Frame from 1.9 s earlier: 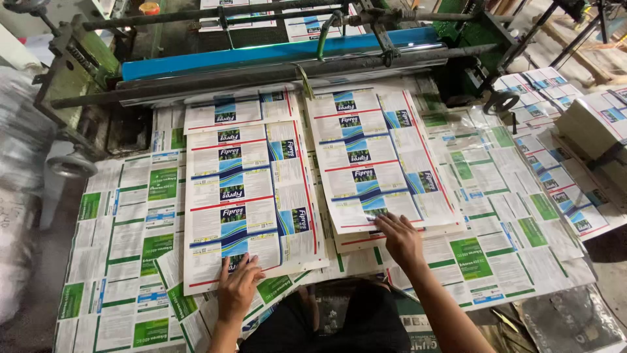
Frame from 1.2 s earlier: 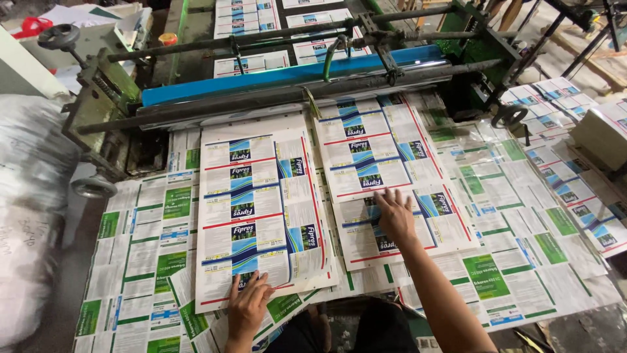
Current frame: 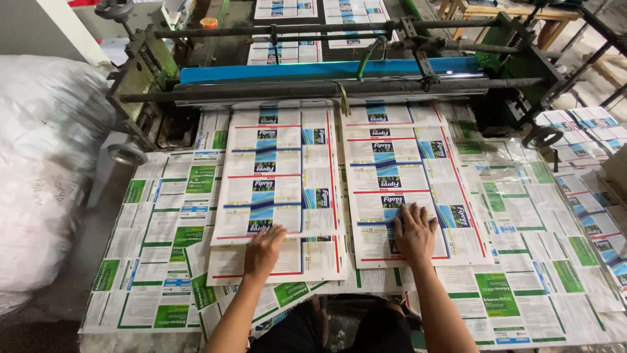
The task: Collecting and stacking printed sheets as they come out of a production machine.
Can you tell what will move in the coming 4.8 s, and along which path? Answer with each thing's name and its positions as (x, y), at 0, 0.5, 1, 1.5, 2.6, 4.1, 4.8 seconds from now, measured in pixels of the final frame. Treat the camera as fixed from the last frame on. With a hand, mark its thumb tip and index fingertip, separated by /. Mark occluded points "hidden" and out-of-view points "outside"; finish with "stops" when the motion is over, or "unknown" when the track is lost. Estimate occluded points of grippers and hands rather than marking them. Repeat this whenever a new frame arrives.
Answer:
printed Fipros sheet: (279, 172) (279, 149) (280, 132) (280, 132) hidden hidden hidden
printed Fipros sheet: (409, 191) (409, 191) (409, 191) (419, 198) (410, 155) (394, 114) hidden
printed Fipros sheet: (277, 260) (277, 260) (277, 260) (277, 260) (277, 260) (291, 195) (282, 152)
left hand: (276, 238)/(284, 229) (280, 206)/(286, 196) (283, 272)/(276, 249) (280, 274)/(280, 260) (278, 273)/(275, 270) (269, 258)/(277, 250) (270, 208)/(279, 199)
right hand: (395, 219)/(404, 203) (396, 220)/(404, 204) (398, 274)/(395, 236) (418, 234)/(417, 239) (405, 215)/(393, 203) (396, 220)/(400, 204) (396, 221)/(401, 206)

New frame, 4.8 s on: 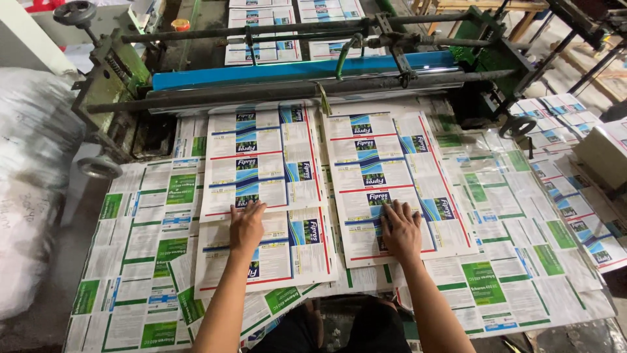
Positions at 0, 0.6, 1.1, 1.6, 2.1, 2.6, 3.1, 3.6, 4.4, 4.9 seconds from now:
printed Fipros sheet: (261, 159) (248, 143) (248, 143) (248, 143) hidden hidden hidden hidden hidden hidden
printed Fipros sheet: (394, 181) (394, 181) (387, 175) (391, 175) (384, 152) (392, 134) (392, 134) (392, 134) hidden hidden
printed Fipros sheet: (263, 249) (263, 249) (263, 249) (263, 249) (263, 249) (264, 215) (262, 232) (266, 186) (255, 145) (255, 145)
printed Fipros sheet: hidden hidden hidden hidden (422, 228) (422, 228) (422, 228) (422, 228) (422, 228) (395, 209)
left hand: (256, 214)/(264, 204) (278, 292)/(273, 262) (270, 279)/(268, 268) (267, 275)/(264, 273) (268, 276)/(266, 276) (266, 272)/(265, 272) (261, 267)/(267, 260) (266, 249)/(273, 241) (277, 260)/(274, 247) (276, 285)/(271, 265)
right hand: (383, 218)/(387, 203) (386, 267)/(382, 238) (410, 219)/(399, 214) (391, 240)/(379, 233) (382, 210)/(371, 199) (379, 214)/(388, 198) (381, 213)/(390, 198) (382, 215)/(392, 200) (385, 268)/(386, 231) (410, 222)/(402, 223)

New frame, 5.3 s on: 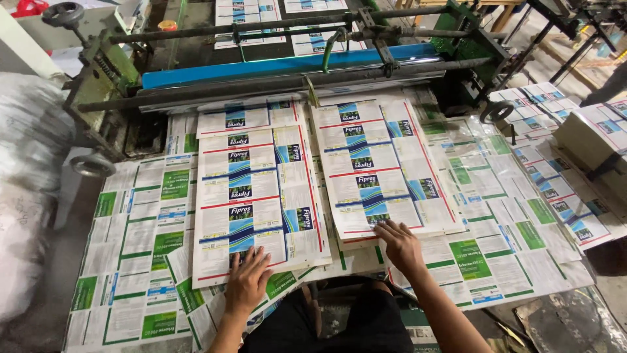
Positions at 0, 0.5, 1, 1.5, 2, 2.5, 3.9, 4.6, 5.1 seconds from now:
printed Fipros sheet: (380, 167) (378, 120) (374, 110) (374, 110) (374, 110) hidden hidden hidden hidden
printed Fipros sheet: (255, 201) (255, 201) (276, 181) (266, 200) (260, 161) (258, 148) (247, 109) hidden hidden
printed Fipros sheet: hidden (399, 181) (399, 181) (399, 181) (399, 181) (399, 181) (370, 164) (367, 125) (366, 109)
printed Fipros sheet: hidden hidden hidden hidden (266, 237) (266, 237) (266, 237) (266, 237) (258, 180)
left hand: (272, 269)/(269, 254) (269, 270)/(267, 265) (268, 267)/(265, 264) (266, 265)/(271, 262) (259, 230)/(266, 226) (268, 207)/(269, 202) (268, 266)/(264, 263) (266, 268)/(267, 259) (250, 239)/(257, 237)
right hand: (390, 235)/(377, 227) (378, 196)/(368, 188) (380, 199)/(382, 185) (375, 204)/(382, 189) (375, 205)/(383, 190) (375, 205)/(381, 192) (388, 226)/(377, 219) (376, 193)/(366, 180) (376, 198)/(376, 185)

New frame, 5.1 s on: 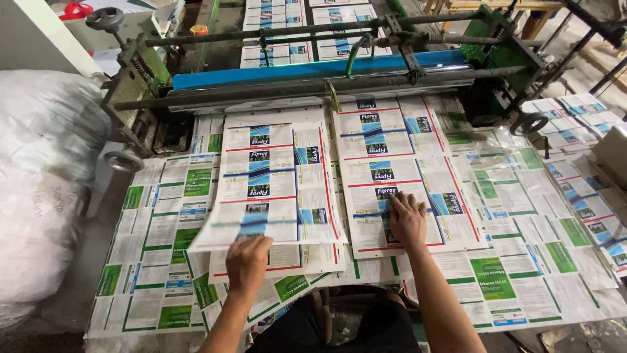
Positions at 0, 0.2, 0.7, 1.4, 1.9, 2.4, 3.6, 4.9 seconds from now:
printed Fipros sheet: (270, 186) (272, 190) (273, 167) (264, 130) (264, 130) (264, 130) hidden hidden
printed Fipros sheet: (409, 204) (409, 204) (409, 204) (409, 204) (394, 175) (397, 162) (384, 128) hidden
printed Fipros sheet: hidden hidden (264, 231) (264, 231) (264, 231) (264, 231) (276, 194) (270, 140)
left hand: (262, 242)/(269, 240) (269, 252)/(277, 245) (269, 232)/(277, 223) (288, 264)/(282, 245) (283, 271)/(281, 257) (281, 269)/(278, 267) (273, 258)/(280, 252) (279, 267)/(278, 251)
right hand: (392, 207)/(393, 194) (391, 208)/(393, 195) (393, 210)/(394, 195) (395, 258)/(392, 226) (418, 221)/(412, 217) (404, 231)/(393, 222) (396, 204)/(395, 192) (397, 259)/(394, 229)

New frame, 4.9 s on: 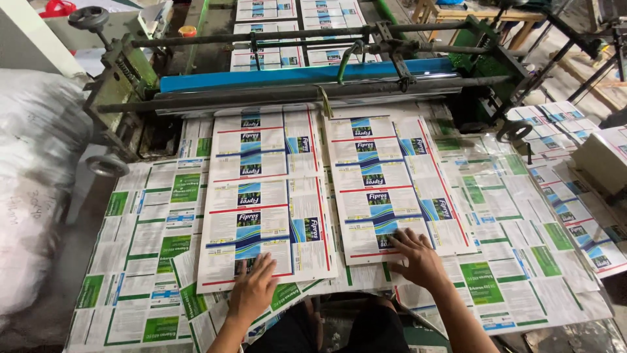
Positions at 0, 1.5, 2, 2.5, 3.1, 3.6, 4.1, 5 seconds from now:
printed Fipros sheet: (394, 186) (388, 149) (399, 129) (399, 129) (399, 129) hidden hidden hidden
printed Fipros sheet: (265, 231) (265, 231) (265, 231) (281, 210) (283, 186) (278, 155) (265, 136) (265, 136)
printed Fipros sheet: hidden (424, 209) (424, 209) (424, 209) (424, 209) (424, 209) (424, 209) (393, 185)
left hand: (274, 275)/(273, 259) (275, 279)/(271, 275) (269, 279)/(272, 266) (260, 255)/(264, 257) (260, 254)/(268, 243) (263, 208)/(270, 203) (280, 272)/(276, 258) (269, 274)/(270, 273)
right hand: (392, 266)/(389, 235) (389, 209)/(379, 197) (384, 215)/(390, 200) (384, 216)/(390, 201) (386, 217)/(392, 202) (385, 216)/(391, 201) (385, 262)/(385, 228) (403, 250)/(388, 241)

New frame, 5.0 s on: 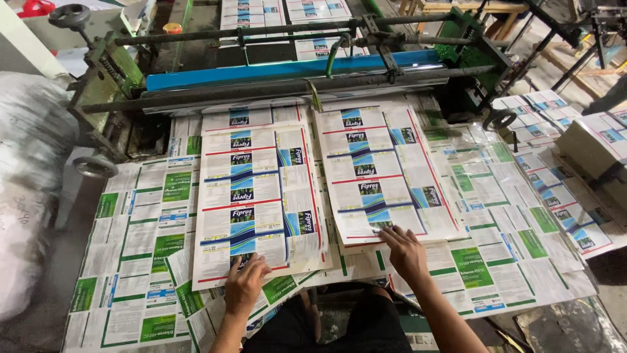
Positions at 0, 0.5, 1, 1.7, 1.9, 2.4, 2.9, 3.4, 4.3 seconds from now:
printed Fipros sheet: (384, 172) (380, 145) (370, 124) (370, 124) (370, 124) (370, 124) hidden hidden hidden
printed Fipros sheet: (257, 204) (257, 204) (257, 204) (258, 195) (257, 183) (258, 156) (251, 139) (251, 139) hidden
printed Fipros sheet: hidden (398, 194) (398, 194) (398, 194) (398, 194) (398, 194) (398, 194) (381, 166) (372, 144)
left hand: (264, 268)/(265, 268) (270, 272)/(265, 268) (268, 274)/(266, 268) (260, 269)/(266, 257) (259, 255)/(266, 244) (256, 214)/(264, 205) (274, 266)/(271, 252) (266, 275)/(266, 264) (269, 273)/(264, 270)
right hand: (396, 239)/(382, 231) (381, 213)/(372, 203) (378, 207)/(375, 189) (373, 208)/(379, 193) (374, 207)/(380, 192) (373, 206)/(380, 192) (378, 253)/(376, 223) (400, 213)/(391, 210) (375, 203)/(365, 192)

